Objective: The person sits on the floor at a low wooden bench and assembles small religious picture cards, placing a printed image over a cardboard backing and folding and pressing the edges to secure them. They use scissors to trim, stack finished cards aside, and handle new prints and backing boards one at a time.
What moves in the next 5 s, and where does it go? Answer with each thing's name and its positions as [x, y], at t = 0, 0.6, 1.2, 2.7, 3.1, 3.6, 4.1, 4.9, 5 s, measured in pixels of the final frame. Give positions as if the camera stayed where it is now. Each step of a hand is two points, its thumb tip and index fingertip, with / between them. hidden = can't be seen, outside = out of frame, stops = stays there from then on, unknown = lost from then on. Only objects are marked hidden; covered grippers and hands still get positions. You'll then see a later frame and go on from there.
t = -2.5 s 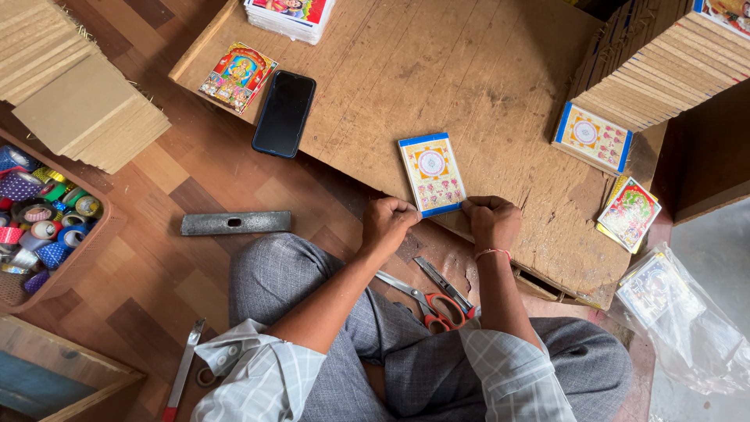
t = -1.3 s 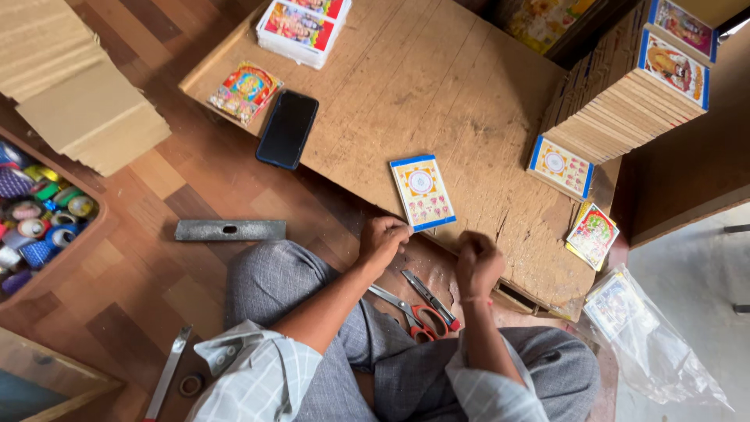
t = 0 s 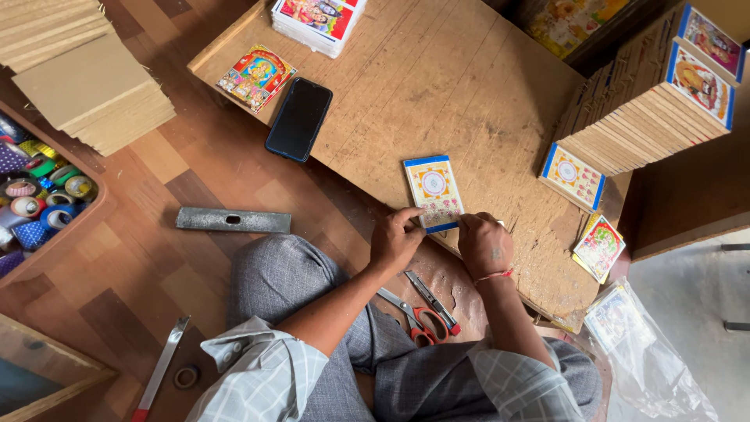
blue-edged card with circular yantra design: [434, 193] [435, 194] [436, 194] [438, 195] [440, 197] [441, 197] [439, 197] [448, 205] [452, 212]
utility knife with dark blade and red end: [432, 302] [432, 302] hidden [436, 254] [409, 298] [423, 316] stops
left hand: [422, 228]/[423, 208] [423, 226]/[426, 206] [420, 226]/[426, 207] [419, 226]/[427, 207] [413, 227]/[425, 211] [424, 227]/[425, 213] [422, 228]/[425, 214] [421, 210]/[415, 227] [435, 223]/[425, 237]
right hand: [459, 222]/[461, 222] [477, 250]/[478, 252] [430, 275]/[431, 270] [430, 261]/[426, 237] [411, 298]/[406, 280] [463, 231]/[467, 230] [458, 224]/[466, 230] [434, 241]/[479, 213] [438, 250]/[481, 224]

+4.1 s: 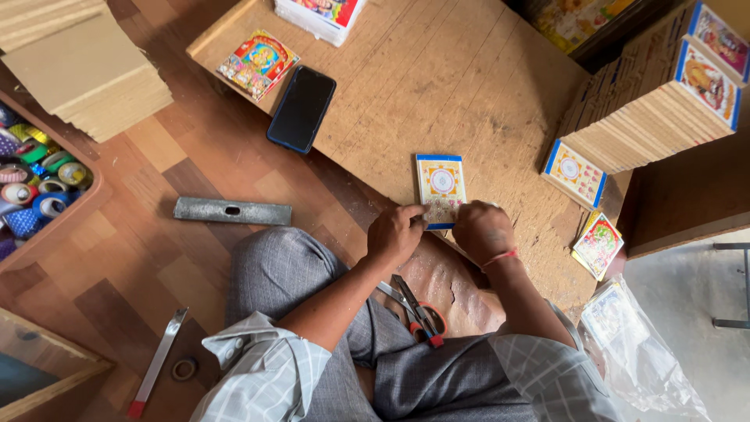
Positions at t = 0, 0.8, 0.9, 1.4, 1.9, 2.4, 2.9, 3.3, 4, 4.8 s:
blue-edged card with circular yantra design: [441, 190] [446, 199] [450, 205] [466, 244] [576, 177] [572, 172] stops
small blue tape roll: hidden [412, 227] [422, 236] [426, 253] [412, 240] [411, 237] [213, 126] [85, 105] [150, 118] [369, 236]
plain cardboard backing board: hidden hidden hidden hidden hidden hidden [51, 47] [53, 46] [190, 48] [421, 229]
left hand: [423, 221]/[426, 207] [423, 203]/[416, 220] [436, 216]/[426, 230] [444, 240]/[433, 252] [425, 222]/[423, 235] [424, 218]/[420, 231] [197, 98]/[175, 83] [59, 65]/[16, 54] [170, 85]/[166, 94] [385, 218]/[378, 225]
right hand: [459, 218]/[466, 223] [435, 234]/[481, 207] [439, 244]/[482, 218] [499, 240]/[488, 235] [591, 182]/[594, 181] [555, 186]/[549, 179] [475, 217]/[470, 209] [469, 216]/[468, 207] [578, 228]/[588, 232] [573, 247]/[607, 266]

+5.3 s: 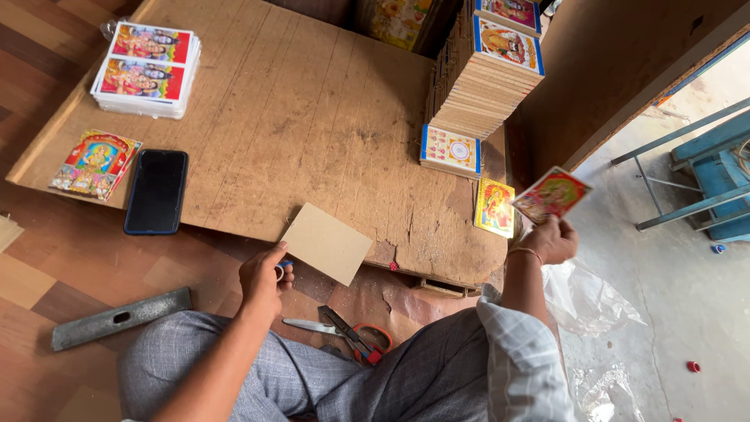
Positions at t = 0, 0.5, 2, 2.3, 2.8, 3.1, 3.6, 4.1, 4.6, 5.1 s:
small blue tape roll: [282, 270] [304, 265] hidden hidden hidden hidden hidden hidden hidden hidden
plain cardboard backing board: [327, 243] [317, 230] [320, 234] stops
red and green goddess print: [551, 196] [352, 224] [319, 235] stops
left hand: [286, 245]/[285, 255] [305, 247]/[305, 251] [308, 251]/[302, 240] stops
right hand: [558, 206]/[565, 205] [386, 223]/[384, 220] [350, 230]/[354, 226] [350, 230]/[353, 226] [350, 230]/[354, 227] [350, 230]/[354, 226] [349, 232]/[353, 228] [349, 232]/[358, 228] [372, 244]/[370, 236] [365, 252]/[367, 238]

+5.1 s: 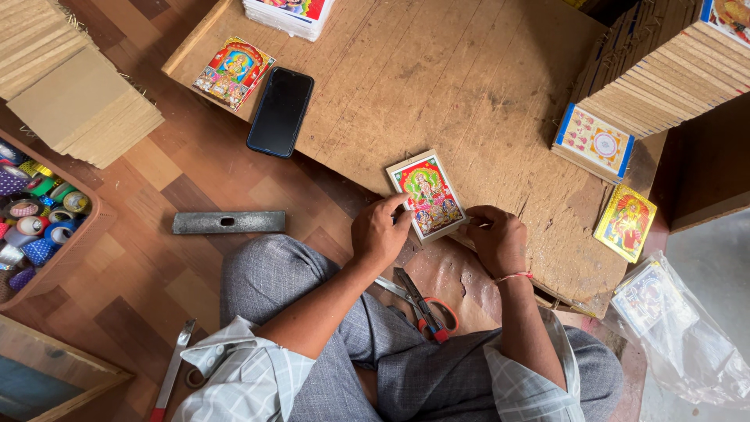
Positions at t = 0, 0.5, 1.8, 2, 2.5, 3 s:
small blue tape roll: hidden hidden hidden [413, 210] [424, 236] [434, 230]
left hand: [411, 212]/[406, 196] [412, 212]/[406, 197] [401, 200]/[395, 194] [414, 219]/[410, 185] [426, 248]/[435, 196] [431, 241]/[417, 247]
right hand: [463, 228]/[469, 213] [463, 229]/[468, 212] [458, 224]/[465, 208] [472, 212]/[478, 201] [443, 234]/[440, 231] [455, 224]/[451, 227]

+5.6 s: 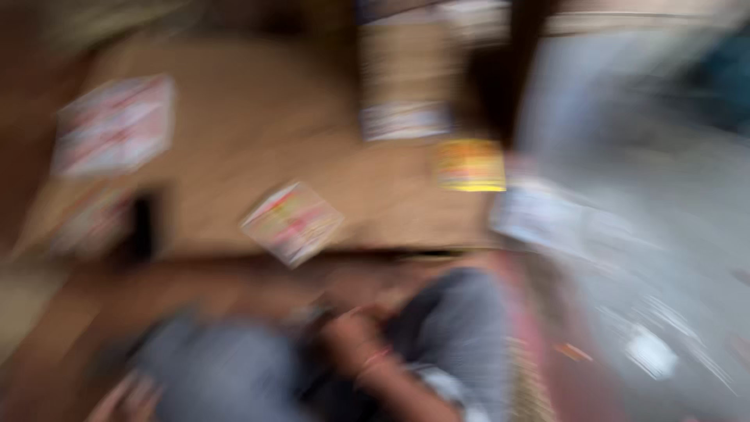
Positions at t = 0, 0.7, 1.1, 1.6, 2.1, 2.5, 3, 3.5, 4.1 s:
small blue tape roll: hidden outside outside [316, 352] [326, 357] [315, 350] [317, 359] stops
right hand: [329, 335]/[328, 338] [344, 330]/[346, 314] [320, 340]/[320, 321] [291, 380]/[292, 347] [343, 344]/[328, 344] [330, 348]/[322, 355] [327, 376]/[318, 357] [326, 387]/[318, 380] [328, 382]/[321, 380]

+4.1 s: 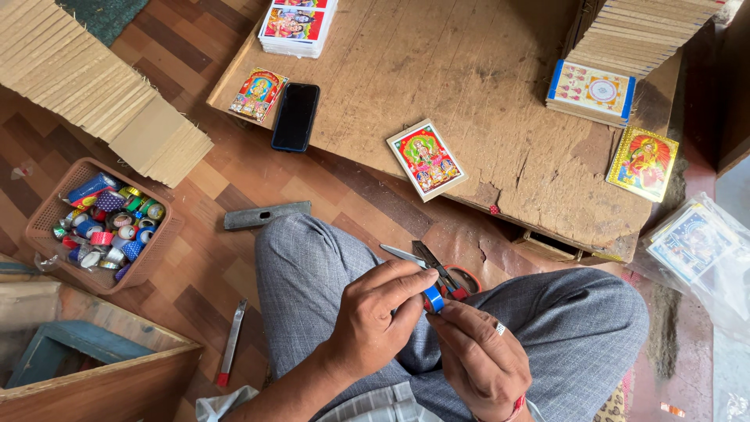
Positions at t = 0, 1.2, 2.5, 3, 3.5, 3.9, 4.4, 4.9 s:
small blue tape roll: [434, 299] [433, 295] [429, 296] [433, 298] [428, 297] [429, 276] [416, 210] hidden
left hand: [419, 291]/[431, 271] [419, 288]/[431, 269] [423, 292]/[432, 271] [422, 293]/[430, 276] [422, 289]/[427, 278] [435, 288]/[425, 268] [435, 209]/[423, 216] [426, 204]/[416, 210]
right hand: [440, 320]/[439, 316] [437, 315]/[442, 314] [442, 305]/[444, 295] [449, 302]/[454, 298] [443, 308]/[443, 287] [448, 278]/[446, 278] [482, 190]/[480, 189] [477, 184]/[479, 184]

